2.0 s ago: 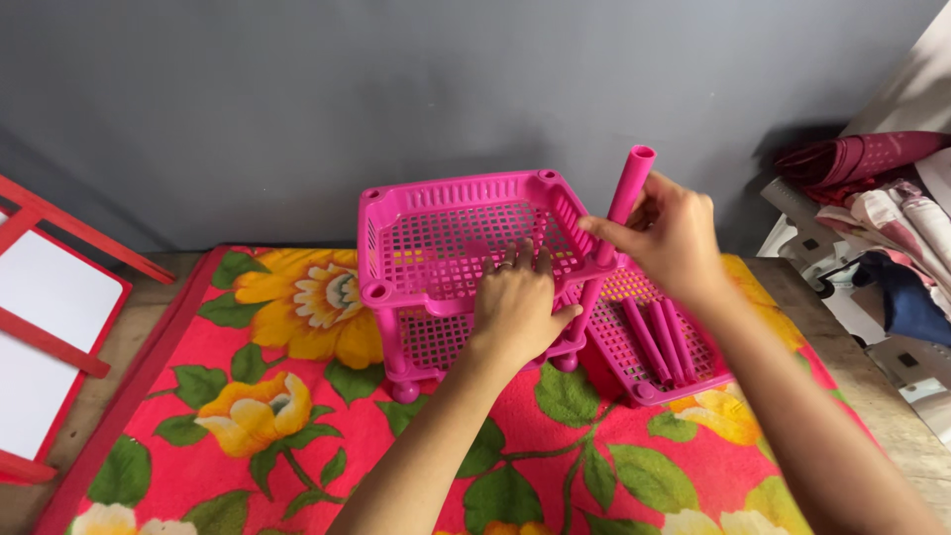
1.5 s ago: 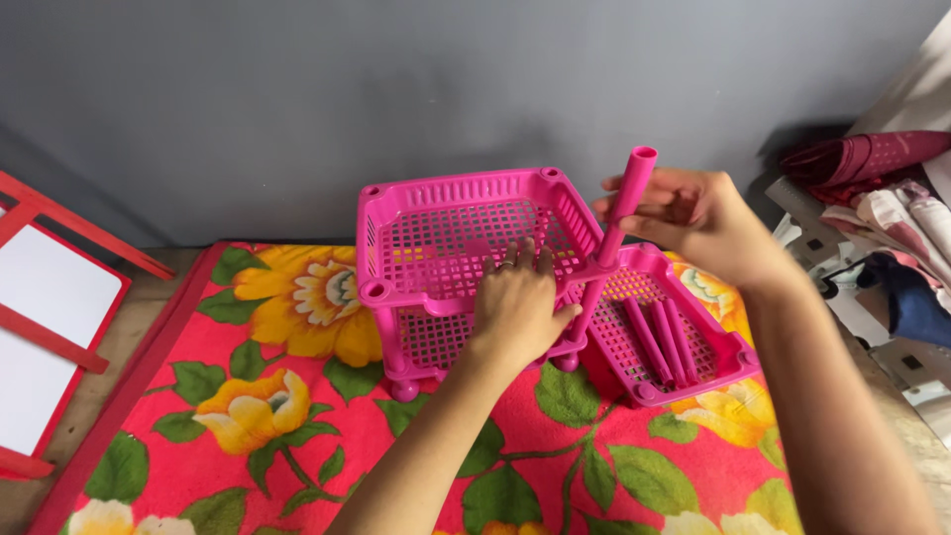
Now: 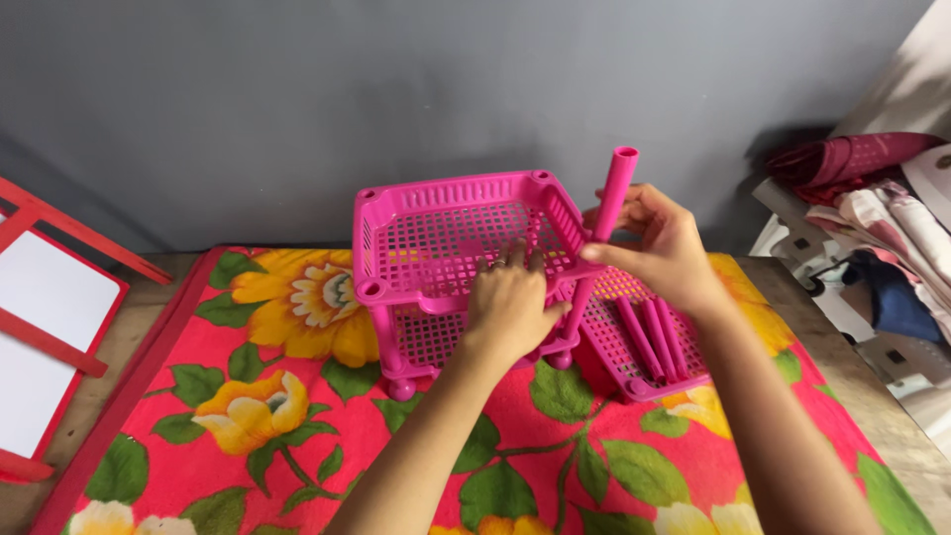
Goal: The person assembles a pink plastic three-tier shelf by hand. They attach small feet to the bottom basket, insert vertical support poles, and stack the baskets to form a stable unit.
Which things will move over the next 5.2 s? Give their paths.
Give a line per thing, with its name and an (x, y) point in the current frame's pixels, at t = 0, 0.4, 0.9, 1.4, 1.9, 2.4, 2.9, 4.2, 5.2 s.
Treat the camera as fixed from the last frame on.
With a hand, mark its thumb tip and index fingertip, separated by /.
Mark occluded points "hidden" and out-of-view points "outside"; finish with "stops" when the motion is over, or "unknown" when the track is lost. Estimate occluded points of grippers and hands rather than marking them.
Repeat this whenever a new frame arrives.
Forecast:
pink support pole: (611, 201) (602, 228) stops
pink support pole: (639, 337) (639, 337) (734, 139) (381, 190) (358, 219) (357, 225) (331, 236) (336, 246) (336, 276)
pink support pole: (658, 340) (658, 340) (658, 340) (658, 340) (658, 340) (658, 340) (658, 340) (658, 340) (618, 328)
left hand: (566, 311)/(533, 255) (566, 299)/(531, 244) (460, 299)/(443, 215) (425, 304)/(381, 255) (423, 305)/(379, 252) (423, 308)/(375, 241) (423, 305)/(380, 259) (406, 300)/(370, 251) (507, 260)/(482, 249)
right hand: (595, 247)/(606, 214) (629, 336)/(640, 316) (719, 171)/(715, 155) (390, 223)/(381, 203) (374, 257)/(365, 232) (370, 263)/(397, 235) (343, 247)/(322, 203) (353, 268)/(358, 226) (626, 349)/(635, 345)

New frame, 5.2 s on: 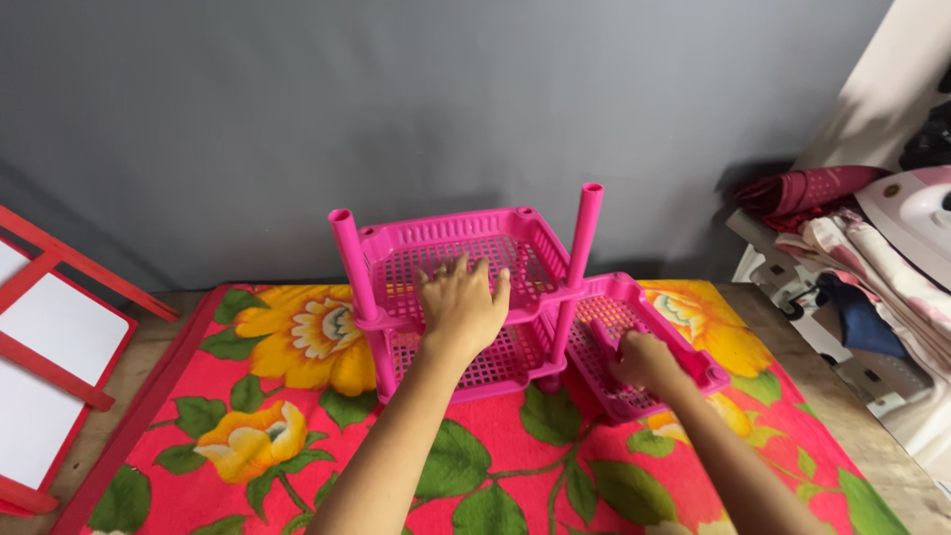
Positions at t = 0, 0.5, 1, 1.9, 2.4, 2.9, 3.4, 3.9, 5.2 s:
pink support pole: (609, 342) (563, 169) (541, 174) (534, 175) (521, 176) (525, 179) (580, 171) stops
pink support pole: (596, 350) (596, 350) (596, 350) (596, 350) (596, 350) (596, 350) (596, 350) (596, 350) (427, 140)
left hand: (503, 273)/(479, 265) (513, 297)/(476, 289) (519, 302)/(480, 289) (522, 303)/(481, 288) (524, 304)/(481, 288) (523, 305)/(479, 291) (521, 293)/(481, 281) (518, 291)/(481, 277) (536, 327)/(519, 297)
right hand: (618, 361)/(626, 357) (554, 197)/(554, 183) (541, 202)/(545, 188) (537, 170)/(558, 160) (523, 176)/(525, 151) (536, 168)/(552, 152) (596, 241)/(597, 239) (663, 360)/(673, 351) (426, 174)/(432, 156)

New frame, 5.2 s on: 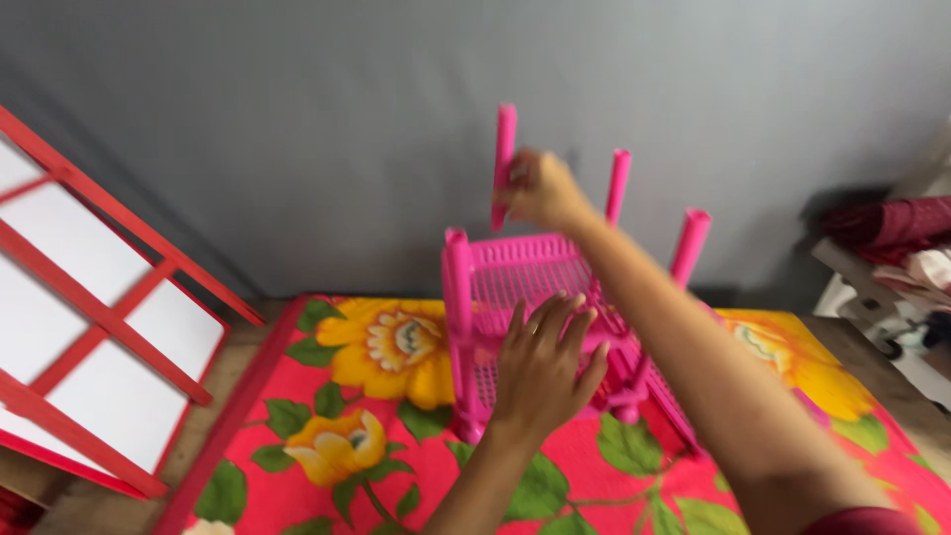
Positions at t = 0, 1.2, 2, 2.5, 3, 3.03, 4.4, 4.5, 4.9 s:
pink perforated basket: (676, 404) (676, 404) (676, 404) (676, 404) (676, 404) (676, 404) (755, 356) (790, 363) (793, 338)
pink support pole: (504, 165) (484, 203) (476, 202) (469, 206) (459, 213) stops
left hand: (600, 345)/(583, 315) (534, 365)/(495, 329) (532, 361)/(486, 322) (530, 361)/(485, 321) (504, 374)/(449, 337) (510, 385)/(458, 352) (738, 430)/(683, 354) (744, 421)/(694, 338) (699, 381)/(671, 277)
right hand: (496, 195)/(503, 178) (467, 237)/(477, 225) (458, 229)/(468, 201) (455, 239)/(479, 231) (575, 348)/(564, 340) (593, 351)/(580, 345) (764, 384)/(740, 358) (835, 347)/(813, 333) (918, 241)/(889, 231)

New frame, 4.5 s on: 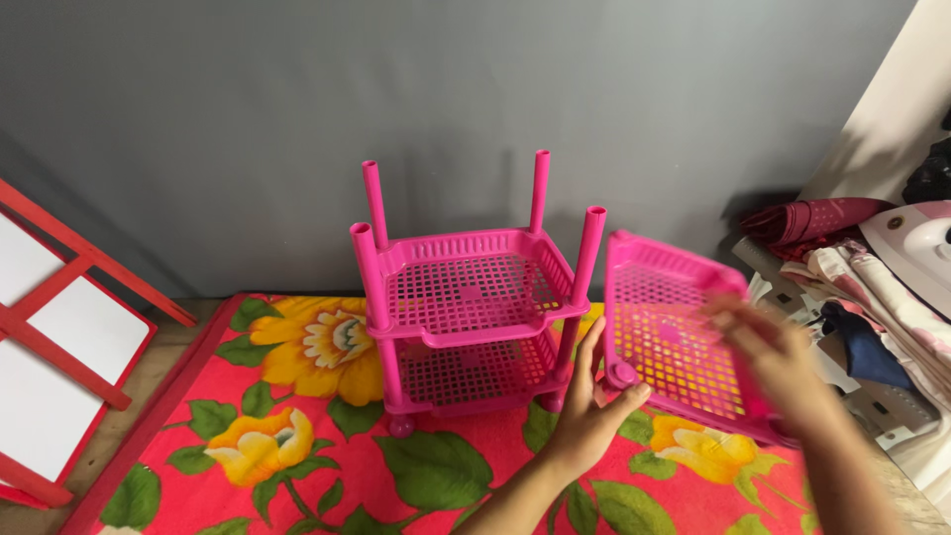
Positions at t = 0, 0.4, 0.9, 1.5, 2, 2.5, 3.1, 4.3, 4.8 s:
pink two-tier shelf base: (471, 327) (471, 327) (471, 327) (471, 327) (471, 327) (471, 327) (471, 327) (478, 319) (480, 346)
pink perforated basket: (684, 339) (677, 317) (578, 205) (451, 158) (457, 167) (456, 167) (474, 179) (484, 179) (484, 181)
pink support pole: (587, 256) (587, 256) (587, 256) (587, 256) (587, 256) (587, 256) (587, 256) (585, 264) (446, 289)
pink support pole: (371, 276) (371, 276) (371, 276) (371, 276) (371, 276) (371, 276) (371, 276) (381, 269) (382, 220)
pink support pole: (539, 192) (539, 192) (539, 192) (539, 192) (539, 192) (539, 192) (539, 192) hidden (581, 244)
pink support pole: (376, 205) (376, 205) (376, 205) hidden hidden hidden hidden hidden (487, 180)
left hand: (643, 391)/(605, 320) (582, 353)/(572, 263) (423, 205)/(413, 156) (328, 182)/(344, 155) (343, 180)/(362, 154) (359, 187)/(377, 183) (375, 195)/(387, 204) (372, 202)/(356, 217) (452, 200)/(389, 196)
right hand: (726, 324)/(710, 313) (790, 229)/(771, 221) (745, 155)/(725, 168) (607, 137)/(590, 144) (604, 151)/(591, 157) (606, 148)/(590, 157) (616, 161)/(599, 171) (644, 194)/(615, 209) (514, 284)/(493, 277)

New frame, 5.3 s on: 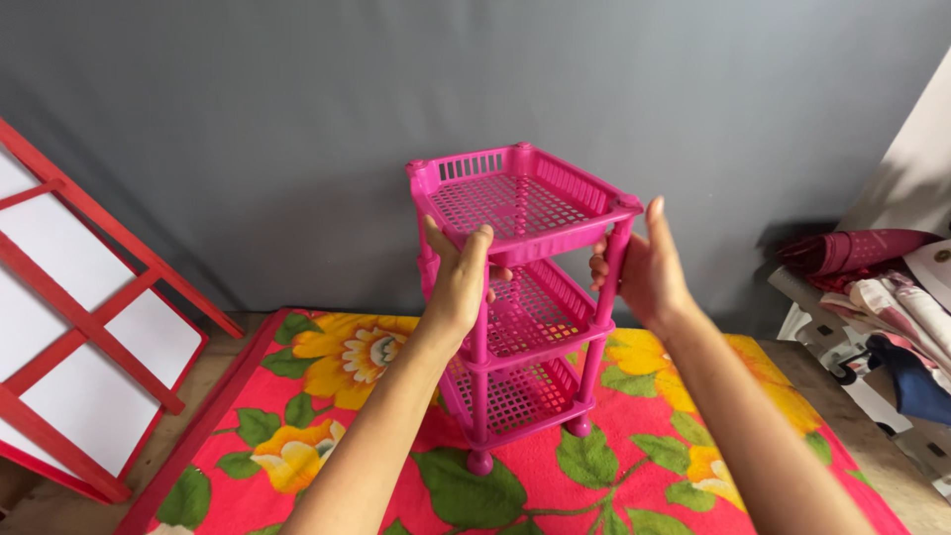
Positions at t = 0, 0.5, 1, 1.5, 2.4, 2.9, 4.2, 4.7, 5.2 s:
pink two-tier shelf base: (520, 354) (517, 352) (516, 326) (545, 353) (550, 353) (548, 349) (583, 332) (592, 347) (597, 345)
pink perforated basket: (517, 202) (511, 202) (531, 191) (555, 195) (563, 212) (562, 209) (615, 195) (622, 208) (626, 207)
pink support pole: (481, 309) (476, 310) (460, 281) hidden hidden hidden (690, 279) (726, 282) (732, 273)
pink support pole: (423, 235) (419, 233) (504, 238) (588, 242) (602, 263) hidden (497, 235) (523, 285) (528, 276)
pink support pole: (612, 273) (607, 274) (604, 285) (478, 275) (464, 295) (479, 290) hidden (654, 256) (660, 250)
pink support pole: (522, 201) (517, 199) (589, 225) (665, 251) (671, 290) (674, 278) (552, 226) (508, 243) (515, 240)
left hand: (481, 227)/(420, 220) (475, 226)/(416, 213) (482, 227)/(406, 222) (468, 196)/(479, 197) (451, 212)/(467, 225) (474, 209)/(481, 220) (500, 217)/(474, 181) (542, 263)/(510, 180) (543, 296)/(487, 234)
right hand: (662, 200)/(602, 249) (627, 191)/(611, 244) (631, 204)/(617, 229) (574, 255)/(556, 255) (702, 212)/(672, 242) (506, 374)/(533, 320) (667, 289)/(712, 241) (703, 257)/(743, 196) (713, 287)/(741, 243)

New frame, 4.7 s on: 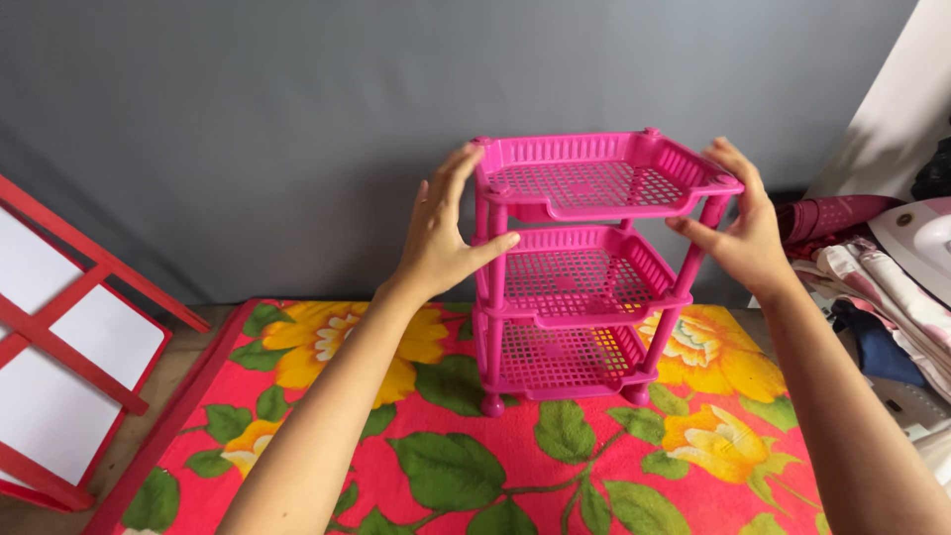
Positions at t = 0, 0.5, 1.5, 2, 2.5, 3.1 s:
pink two-tier shelf base: (569, 315) (574, 313) (522, 336) (532, 334) (537, 338) (528, 305)
pink perforated basket: (594, 175) (599, 174) (531, 196) (548, 188) (559, 191) (544, 167)
pink support pole: (698, 245) (705, 236) (642, 274) (670, 271) (689, 281) (652, 247)
pink support pole: (498, 257) (503, 248) (424, 281) (431, 278) (434, 280) (438, 246)
pink support pole: (629, 223) (634, 217) (590, 226) (609, 203) (625, 206) (604, 189)
pink support pole: (481, 215) (489, 212) (437, 242) (442, 238) (447, 235) (449, 208)
left hand: (516, 234)/(479, 150) (519, 268)/(460, 208) (439, 328)/(418, 292) (471, 372)/(442, 325) (468, 391)/(451, 337) (489, 379)/(421, 328)
right hand: (675, 221)/(714, 158) (686, 250)/(712, 205) (624, 325)/(612, 336) (600, 357)/(620, 331) (612, 374)/(614, 356) (595, 351)/(638, 311)

